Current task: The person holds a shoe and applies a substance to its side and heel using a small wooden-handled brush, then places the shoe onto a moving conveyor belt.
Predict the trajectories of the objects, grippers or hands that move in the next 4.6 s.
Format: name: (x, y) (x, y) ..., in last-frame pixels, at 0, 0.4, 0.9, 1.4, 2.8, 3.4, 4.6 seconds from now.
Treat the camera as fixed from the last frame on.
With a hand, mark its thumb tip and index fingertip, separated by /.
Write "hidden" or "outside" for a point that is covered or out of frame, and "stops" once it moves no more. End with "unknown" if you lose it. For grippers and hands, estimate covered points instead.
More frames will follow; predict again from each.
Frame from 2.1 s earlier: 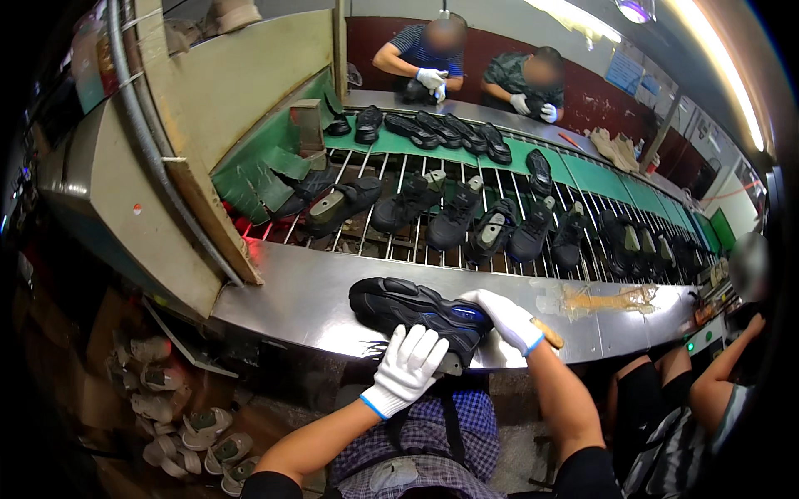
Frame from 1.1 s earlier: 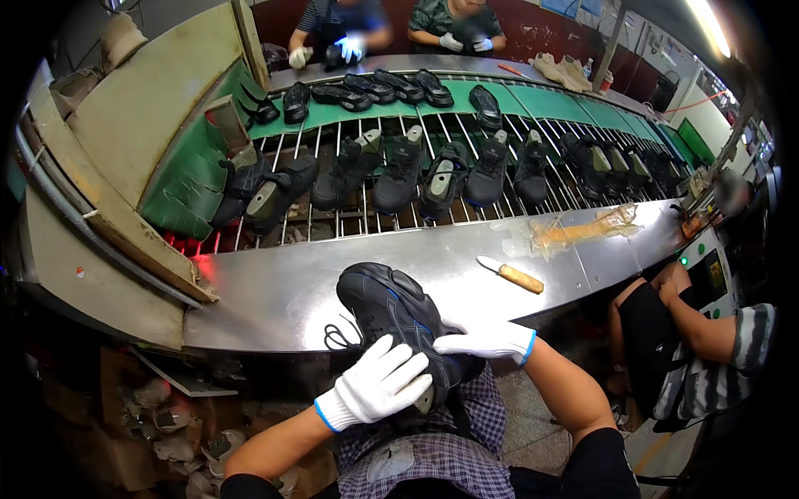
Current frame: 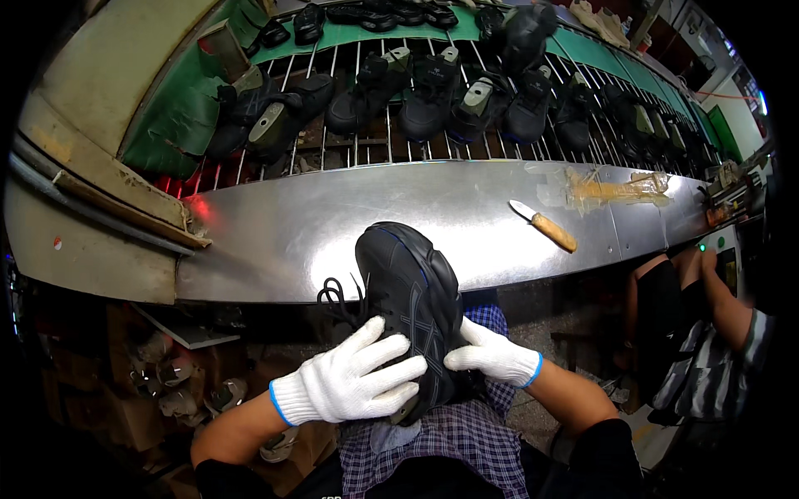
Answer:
black sneaker with sole: (409, 318) (414, 316) (408, 310) (612, 174) hidden (665, 220) (665, 220)
black shoe upper on a last: (478, 107) (478, 107) (478, 107) (478, 107) (478, 107) (478, 107) (526, 115)
black rubber sole: hidden hidden hidden hidden (420, 20) (431, 44) (393, 205)
black rubber sole: hidden hidden (305, 21) (305, 21) (312, 22) (328, 6) (257, 245)
left hand: (405, 391)/(413, 383) (406, 389)/(413, 379) (379, 395)/(402, 370) (329, 314)/(307, 284) (336, 61)/(324, 36) (338, 15)/outside (373, 245)/(346, 201)
right hand: (442, 363)/(426, 311) (444, 364)/(426, 313) (451, 351)/(426, 304) (639, 182)/(622, 173) (398, 52)/(397, 26) (433, 81)/(441, 52) (557, 131)/(524, 116)

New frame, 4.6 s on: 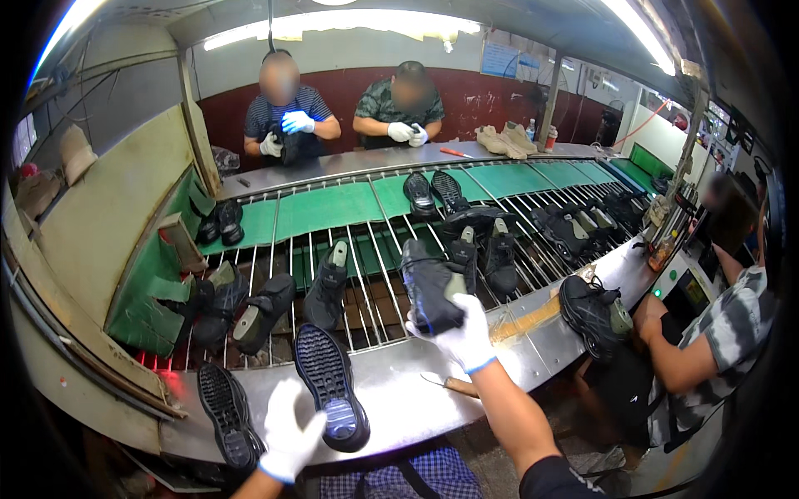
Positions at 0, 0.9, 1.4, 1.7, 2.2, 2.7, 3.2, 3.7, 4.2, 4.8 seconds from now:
black shoe upper on a last: (432, 289) (456, 472) (422, 493) (417, 496) (394, 489) outside outside outside outside outside
black rubber sole: (331, 387) (397, 475) (393, 474) (387, 477) (380, 464) (330, 482) (338, 483) (330, 488) (322, 493) (399, 471)
left hand: (321, 417)/(293, 387) (394, 458)/(388, 426) outside/(393, 448) outside/(388, 453) (383, 493)/(367, 451) (308, 496)/(287, 466) (312, 498)/(291, 459) outside/(275, 461) outside/(266, 465) (371, 457)/(374, 443)
right hand: (457, 299)/(432, 289) (491, 459)/(428, 471) (441, 488)/(408, 489) (438, 488)/(404, 487) (421, 488)/(396, 477) outside/(362, 488) outside/(347, 471) outside/(349, 475) outside (389, 497)/(373, 443)

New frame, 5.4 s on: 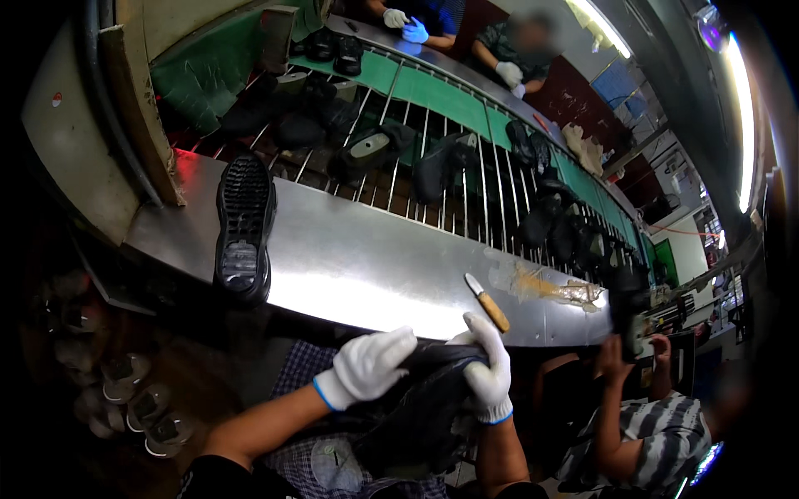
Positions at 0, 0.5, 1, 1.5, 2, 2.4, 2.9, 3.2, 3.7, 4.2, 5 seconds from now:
black shoe upper on a last: (418, 412) (414, 426) (420, 425) (421, 430) (422, 379) (390, 407) (390, 412) (402, 386) (397, 382) (393, 393) (480, 276)
black rubber sole: (431, 357) (440, 364) (428, 374) (431, 376) (441, 352) (416, 394) (407, 399) (400, 431) (400, 409) (397, 418) (508, 256)
left hand: (411, 366)/(416, 339) (435, 362)/(433, 345) (404, 399)/(424, 351) (400, 424)/(428, 373) (372, 302)/(394, 301) (439, 344)/(436, 357) (417, 370)/(416, 355) (395, 450)/(400, 411) (393, 427)/(387, 389) (389, 436)/(376, 378) (482, 320)/(477, 253)
right hand: (460, 370)/(467, 317) (444, 392)/(434, 340) (451, 404)/(443, 350) (448, 395)/(453, 342) (495, 424)/(488, 377) (448, 406)/(476, 358) (390, 425)/(407, 416) (392, 460)/(405, 414) (395, 437)/(416, 389) (405, 438)/(402, 376) (505, 287)/(540, 251)

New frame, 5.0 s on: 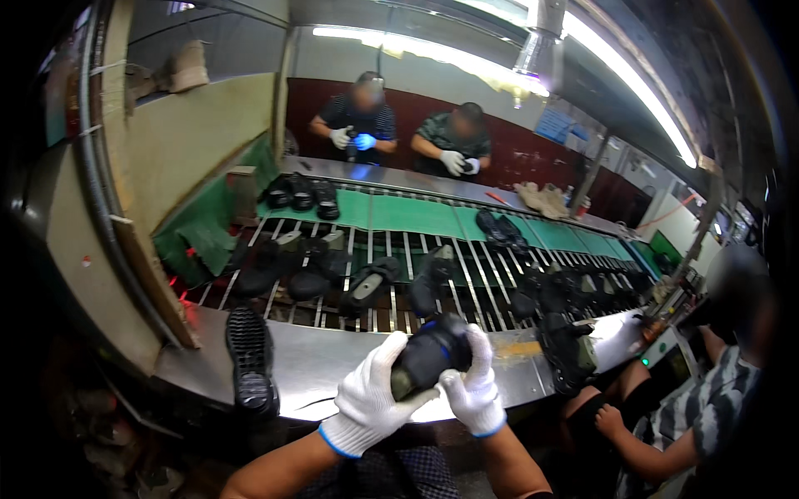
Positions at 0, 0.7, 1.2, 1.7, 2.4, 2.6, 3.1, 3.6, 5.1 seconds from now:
black shoe upper on a last: (427, 362) (439, 403) (403, 339) (411, 414) (420, 393) (421, 394) (423, 393) (423, 393) (415, 387)
black rubber sole: (447, 339) (455, 380) (427, 315) (406, 385) (427, 373) (428, 371) (429, 370) (427, 370) (404, 371)
wooden-handled blade tool: (469, 383) (469, 383) (472, 378) (500, 366) (418, 421) (435, 417) (434, 428) (422, 423) (471, 360)
left hand: (439, 395)/(406, 345) (475, 430)/(490, 405) (400, 368)/(375, 330) (381, 435)/(348, 421) (394, 424)/(399, 366) (397, 428)/(401, 366) (393, 426)/(398, 367) (393, 427)/(398, 372) (450, 386)/(449, 349)
right hand: (460, 364)/(483, 325) (501, 399)/(502, 385) (481, 367)/(483, 357) (497, 386)/(485, 378) (409, 425)/(401, 421) (425, 424)/(418, 419) (424, 427)/(410, 435) (415, 430)/(403, 430) (463, 368)/(466, 364)

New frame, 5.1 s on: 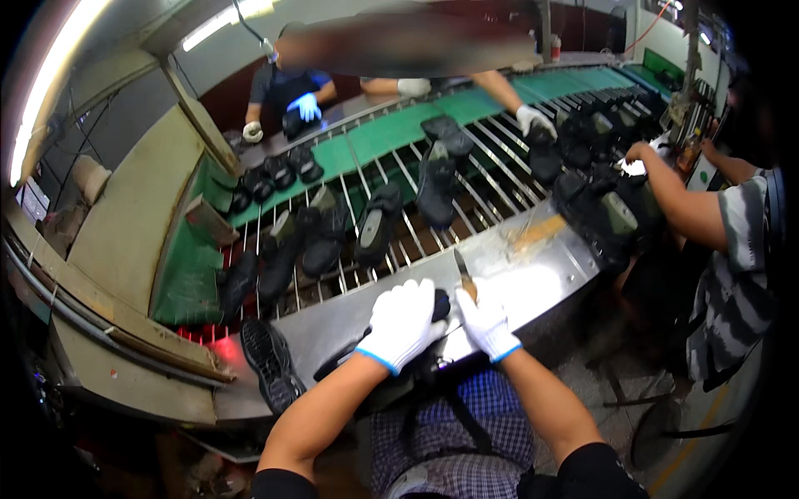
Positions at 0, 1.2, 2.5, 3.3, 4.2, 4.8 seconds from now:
black shoe upper on a last: (399, 343) (384, 346) (406, 337) (353, 362) (401, 410) (399, 410)
black rubber sole: (381, 331) (369, 317) (393, 306) (348, 334) (432, 394) (424, 387)
wooden-handled blade tool: (467, 282) (420, 341) (414, 340) (490, 298) stops
left hand: (440, 328)/(423, 287) (391, 363)/(367, 312) (401, 351)/(378, 310) (398, 381)/(395, 356) (369, 403)/(369, 379) (388, 348)/(389, 338)
right hand: (461, 294)/(467, 285) (427, 355)/(417, 330) (419, 354)/(413, 329) (440, 310)/(435, 308) (451, 438)/(433, 419) (421, 404)/(440, 417)

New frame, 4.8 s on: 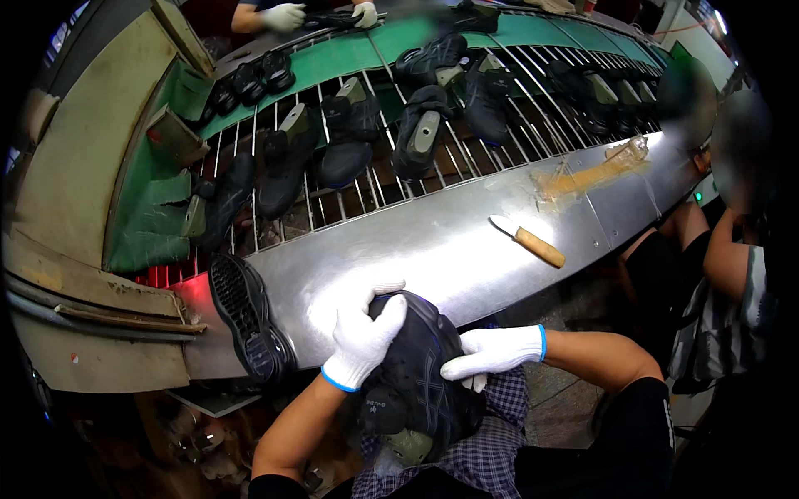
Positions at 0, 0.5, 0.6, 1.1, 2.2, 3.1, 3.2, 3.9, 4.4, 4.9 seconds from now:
black shoe upper on a last: (418, 380) (414, 369) (440, 327) (583, 92) (595, 111) (595, 111) (595, 111) (595, 111) hidden hidden
black shoe upper on a last: (487, 104) (487, 104) (487, 104) (487, 104) (375, 380) (456, 354) (459, 360) (455, 405) (442, 407) (371, 454)
black rubber sole: (452, 356) (451, 351) (481, 313) (600, 107) (621, 112) (621, 112) (621, 112) hidden hidden hidden
black rubber sole: (250, 317) (250, 317) (250, 317) (250, 317) (250, 317) (272, 319) (328, 333) (427, 367) (412, 361) (350, 372)
left hand: (398, 298)/(398, 285) (377, 271)/(376, 256) (375, 263)/(366, 242) (369, 313)/(351, 294) (380, 397)/(360, 336) (246, 264)/(255, 256) (292, 289)/(296, 266) (440, 410)/(434, 343) (423, 404)/(407, 346) (321, 390)/(309, 362)
right hand: (438, 368)/(450, 377) (464, 401)/(436, 372) (499, 358)/(467, 330) (528, 99)/(554, 81) (441, 403)/(438, 390) (473, 328)/(449, 326) (473, 332)/(442, 332) (484, 373)/(451, 366) (463, 381)/(438, 373) (388, 400)/(381, 385)

